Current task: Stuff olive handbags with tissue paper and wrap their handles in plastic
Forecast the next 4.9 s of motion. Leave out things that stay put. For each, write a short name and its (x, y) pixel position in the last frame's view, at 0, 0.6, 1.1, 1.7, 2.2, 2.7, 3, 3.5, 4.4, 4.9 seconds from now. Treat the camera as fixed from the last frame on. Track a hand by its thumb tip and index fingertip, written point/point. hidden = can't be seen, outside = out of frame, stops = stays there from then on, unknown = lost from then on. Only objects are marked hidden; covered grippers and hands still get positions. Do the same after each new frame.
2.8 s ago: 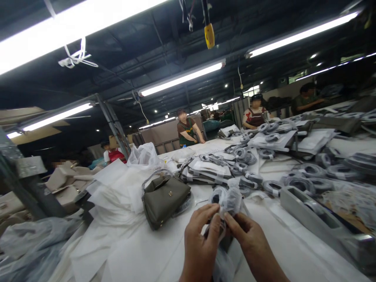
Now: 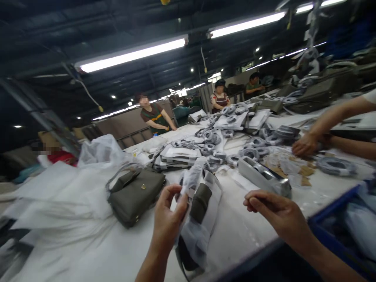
olive handbag wrapped in tissue and plastic: (199, 215) (190, 225) (192, 223) (197, 218) (197, 220) (196, 220) (199, 218) (199, 221) (195, 221) (194, 217)
piece of clear tape: (246, 199) (190, 194) (192, 195) (196, 197) (200, 204) (201, 206) (204, 201) (192, 195) (202, 203) (197, 192)
left hand: (186, 193)/(180, 190) (190, 198)/(185, 191) (191, 201)/(186, 190) (193, 202)/(191, 193) (194, 203)/(189, 192) (191, 202)/(185, 192) (192, 202)/(189, 192) (194, 203)/(198, 198) (186, 199)/(190, 194) (182, 194)/(180, 189)
right hand: (248, 199)/(245, 200) (191, 195)/(197, 205) (194, 196)/(199, 208) (198, 199)/(202, 209) (201, 202)/(199, 198) (204, 202)/(202, 189) (209, 202)/(210, 191) (199, 188)/(193, 179) (210, 197)/(200, 181) (202, 194)/(200, 194)

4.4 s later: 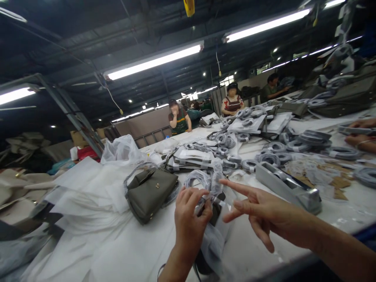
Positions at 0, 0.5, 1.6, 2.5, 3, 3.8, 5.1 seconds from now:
piece of clear tape: (223, 205) (215, 195) (199, 186) (221, 198) hidden hidden (219, 201)
left hand: (204, 200)/(209, 195) (200, 195)/(198, 190) (209, 202)/(210, 195) (206, 199)/(206, 192) (206, 198)/(205, 192) (205, 198)/(204, 192) (208, 202)/(212, 196)
right hand: (233, 199)/(219, 183) (221, 197)/(218, 197) (202, 183)/(199, 191) (228, 203)/(226, 198) (221, 200)/(217, 194) (227, 200)/(225, 203) (223, 207)/(222, 211)

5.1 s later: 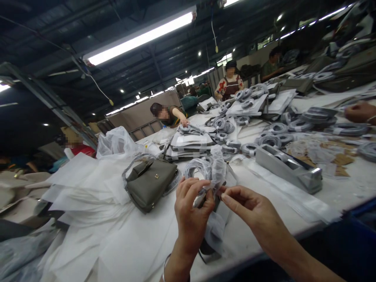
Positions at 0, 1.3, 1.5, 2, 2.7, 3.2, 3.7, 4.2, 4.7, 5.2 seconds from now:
piece of clear tape: (218, 189) (219, 191) (217, 191) (217, 191) (215, 193) (211, 192) (211, 190) (213, 189) (214, 188) hidden
left hand: (206, 190)/(210, 185) (206, 189)/(207, 183) (206, 189)/(207, 183) (206, 189)/(207, 183) (205, 188)/(207, 183) (205, 190)/(205, 183) (204, 191)/(202, 182) (212, 197)/(204, 182) (204, 187)/(196, 178) (204, 190)/(195, 180)
right hand: (222, 195)/(221, 199) (222, 196)/(218, 193) (221, 194)/(218, 193) (221, 196)/(219, 200) (220, 198)/(219, 199) (216, 198)/(214, 200) (217, 195)/(214, 197) (215, 189)/(213, 191) (222, 191)/(217, 189) (238, 222)/(234, 221)

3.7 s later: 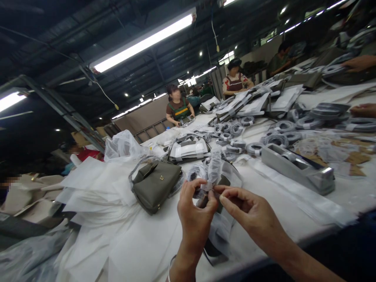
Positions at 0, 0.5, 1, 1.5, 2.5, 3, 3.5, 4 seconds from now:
olive handbag wrapped in tissue and plastic: (220, 208) (223, 209) (224, 210) (226, 214) (225, 211) (227, 225) (229, 226) (233, 224)
left hand: (208, 193)/(206, 184) (216, 199)/(208, 184) (208, 189)/(200, 180) (208, 192)/(199, 182) (209, 197)/(198, 187) (217, 212)/(212, 200) (212, 221)/(217, 209) (215, 223)/(213, 212)
right hand: (221, 198)/(218, 200) (219, 191)/(217, 193) (226, 194)/(222, 191) (244, 225)/(240, 224) (283, 263)/(261, 241) (222, 213)/(214, 205) (217, 221)/(216, 214) (217, 228)/(213, 218)

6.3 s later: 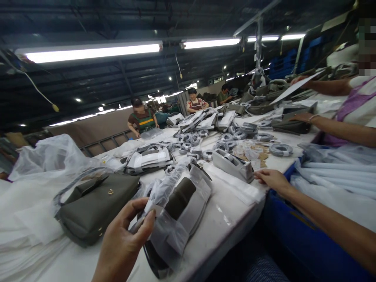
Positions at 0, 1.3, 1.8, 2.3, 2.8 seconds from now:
olive handbag wrapped in tissue and plastic: (176, 210) (176, 208) (180, 202) (178, 211) (185, 201)
left hand: (156, 209)/(150, 202) (159, 222)/(155, 213) (160, 222)/(156, 212) (154, 213)/(152, 209) (166, 223)/(162, 209)
right hand: (248, 170)/(254, 177) (159, 215)/(173, 178) (166, 216)/(169, 183) (176, 211)/(191, 177) (164, 206)/(182, 176)

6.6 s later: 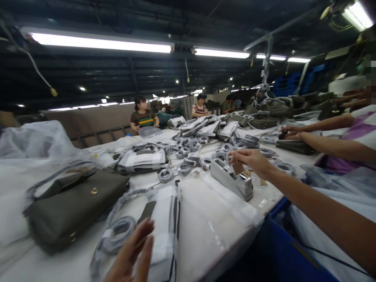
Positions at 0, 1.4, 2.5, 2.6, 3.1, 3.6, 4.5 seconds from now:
olive handbag wrapped in tissue and plastic: (152, 233) (152, 233) (152, 233) (152, 233) (161, 237) (182, 230) (184, 239)
brown paper hang tag with string: (238, 166) (187, 254) (128, 246) (120, 248) (161, 242) (205, 249) (213, 237)
right hand: (231, 153)/(229, 159) (181, 227)/(182, 234) (105, 229)/(114, 233) (98, 235)/(108, 239) (141, 215)/(142, 218) (180, 216)/(175, 213) (210, 252)/(199, 228)

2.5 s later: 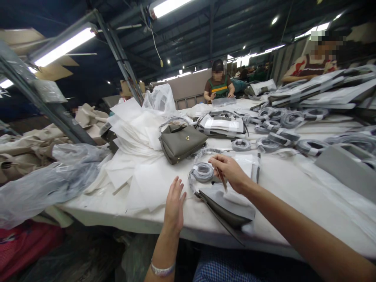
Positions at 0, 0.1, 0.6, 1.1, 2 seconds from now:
olive handbag wrapped in tissue and plastic: (230, 192) (230, 192) (241, 189) (275, 195) (294, 203)
brown paper hang tag with string: (223, 179) (215, 177) (252, 191) (332, 225) outside
left hand: (181, 182)/(180, 176) (180, 183)/(181, 179) (213, 173)/(213, 167) (285, 183)/(297, 181) (301, 193)/(304, 170)
right hand: (209, 160)/(211, 166) (203, 162)/(206, 168) (236, 163)/(232, 167) (301, 178)/(279, 175) outside/(355, 200)

